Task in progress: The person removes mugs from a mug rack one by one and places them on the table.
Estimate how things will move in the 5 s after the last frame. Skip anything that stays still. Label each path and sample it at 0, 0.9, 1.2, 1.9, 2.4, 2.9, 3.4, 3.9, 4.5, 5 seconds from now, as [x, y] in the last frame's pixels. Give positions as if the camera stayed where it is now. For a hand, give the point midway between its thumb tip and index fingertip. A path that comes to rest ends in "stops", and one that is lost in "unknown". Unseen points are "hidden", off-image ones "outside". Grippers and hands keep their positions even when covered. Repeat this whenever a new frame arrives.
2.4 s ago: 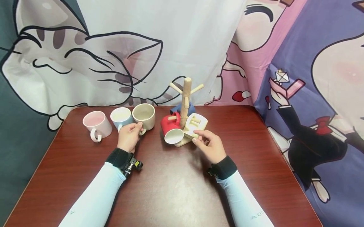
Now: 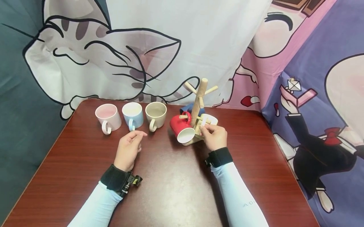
yellow mug: [207, 123] [223, 128] [221, 129] [186, 141] [181, 142] [177, 139] [167, 134] [143, 132] [112, 138] [102, 142]
left hand: [140, 134] [156, 136] [162, 136] [172, 144] [173, 147] [171, 151] [160, 148] [136, 147] [108, 151] [98, 155]
right hand: [196, 128] [213, 135] [209, 140] [175, 157] [168, 165] [166, 163] [172, 157] [178, 153] stops

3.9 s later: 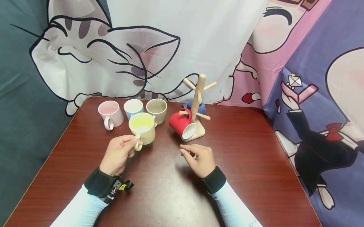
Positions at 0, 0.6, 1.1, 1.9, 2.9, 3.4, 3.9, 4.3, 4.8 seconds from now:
yellow mug: [143, 128] [113, 134] [104, 137] [103, 139] stops
red mug: [183, 124] [183, 124] [183, 124] [183, 124] [175, 124] [175, 124] [174, 124] [168, 128] [161, 143]
left hand: [136, 142] [109, 146] [99, 149] [94, 150] [125, 135] [133, 138] [138, 137] [140, 135] [150, 132]
right hand: [176, 149] [177, 148] [178, 149] [190, 127] [185, 117] [185, 117] [182, 116] [175, 122] [166, 135]

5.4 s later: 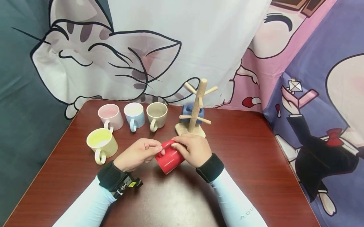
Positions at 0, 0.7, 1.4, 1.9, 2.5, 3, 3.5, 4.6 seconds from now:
red mug: [169, 157] [169, 149] [173, 147] [171, 149] [156, 136] [143, 138] [133, 139] [129, 140]
left hand: [158, 153] [155, 150] [156, 153] [157, 156] [148, 148] [136, 151] [128, 151] [125, 151]
right hand: [168, 143] [179, 146] [178, 151] [174, 153] [197, 125] [203, 123] stops

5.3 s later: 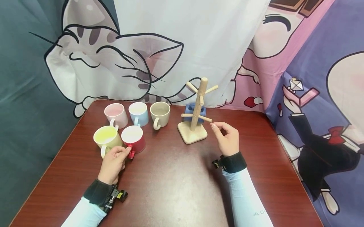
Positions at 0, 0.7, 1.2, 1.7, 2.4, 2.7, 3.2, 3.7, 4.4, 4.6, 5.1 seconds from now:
dark blue mug: [196, 113] [196, 113] [196, 113] [196, 113] [205, 115] [206, 115] [205, 117] [203, 119] [202, 118] [204, 117] [213, 115]
left hand: [125, 150] [171, 120] [177, 119] [178, 117] [178, 109] [179, 108] [171, 122] [163, 130] [157, 134] [155, 134] [162, 136]
right hand: [207, 124] [211, 119] [208, 120] [206, 120] [196, 123] [193, 124] [214, 111] [201, 111] [200, 112] [204, 111] [214, 113]

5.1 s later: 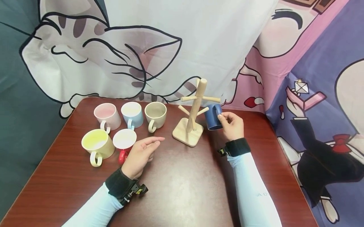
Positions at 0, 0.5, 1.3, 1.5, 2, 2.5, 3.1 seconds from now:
dark blue mug: [213, 118] [215, 130] [187, 153] [182, 152] [174, 150] [168, 142] [157, 142]
left hand: [158, 141] [174, 147] [178, 149] [177, 150] [171, 159] [164, 158] [153, 157]
right hand: [215, 116] [218, 132] [187, 159] [178, 164] [169, 170] [176, 164] [187, 154]

